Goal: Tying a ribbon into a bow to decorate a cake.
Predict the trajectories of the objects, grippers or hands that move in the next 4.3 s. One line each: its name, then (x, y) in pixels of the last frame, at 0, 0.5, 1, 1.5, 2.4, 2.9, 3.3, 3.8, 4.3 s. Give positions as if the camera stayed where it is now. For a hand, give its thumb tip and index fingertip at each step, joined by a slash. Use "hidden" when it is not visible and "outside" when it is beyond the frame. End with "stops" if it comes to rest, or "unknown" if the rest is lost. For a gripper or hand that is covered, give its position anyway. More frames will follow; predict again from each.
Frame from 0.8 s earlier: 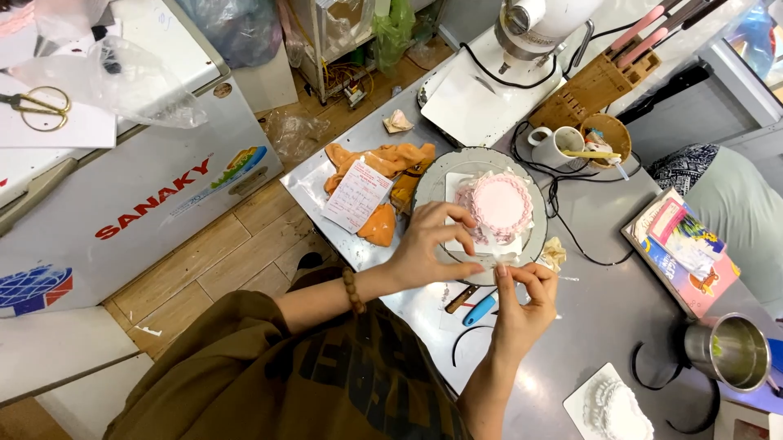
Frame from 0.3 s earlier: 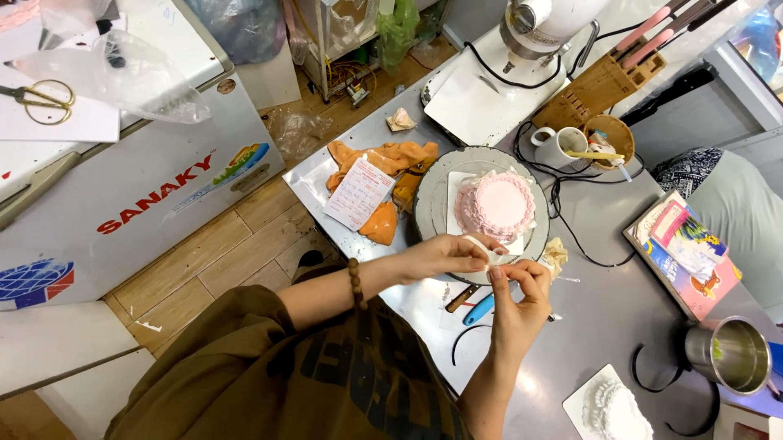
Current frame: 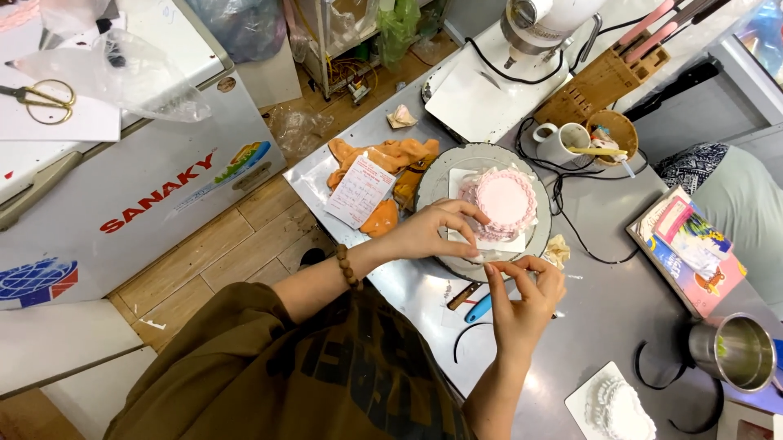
small white ribbon bow: (488, 259) (485, 249) (491, 220) (504, 225) hidden hidden hidden hidden hidden
left hand: (471, 250)/(471, 251) (451, 261)/(448, 253) (438, 251)/(436, 242) (438, 251)/(437, 242) (465, 204)/(462, 198) (465, 211)/(462, 209) (466, 210)/(463, 207) (452, 244)/(451, 236) (447, 275)/(449, 265)
right hand: (486, 268)/(497, 266) (485, 253)/(495, 252) (483, 222)/(493, 223) (493, 222)/(514, 219) (508, 262)/(525, 259) (508, 262)/(524, 258) (507, 261)/(523, 258) (492, 250)/(499, 253) (505, 235)/(513, 233)

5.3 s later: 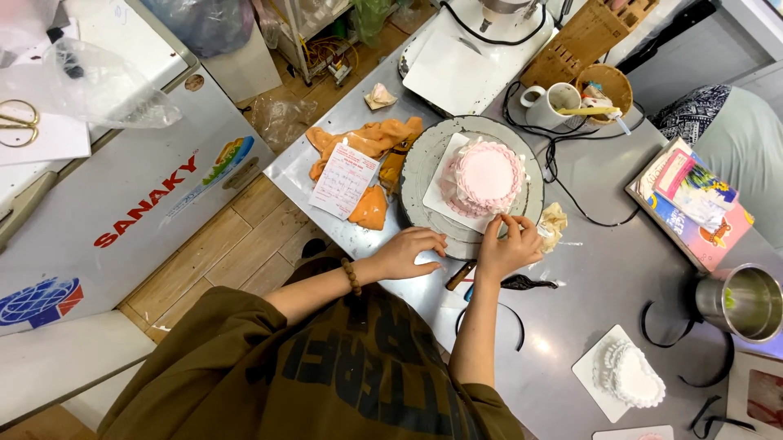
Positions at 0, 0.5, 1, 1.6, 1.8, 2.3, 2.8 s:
left hand: (436, 267)/(438, 256) (414, 239)/(414, 232) (422, 227)/(415, 217) (412, 218)/(412, 210) (411, 213)/(412, 203) (421, 217)/(417, 184) (418, 214)/(415, 197)
right hand: (497, 218)/(502, 217) (511, 243)/(516, 242) (516, 257)/(520, 255) (484, 257)/(487, 250) (477, 257)/(484, 248) (480, 252)/(501, 240) (490, 243)/(504, 233)

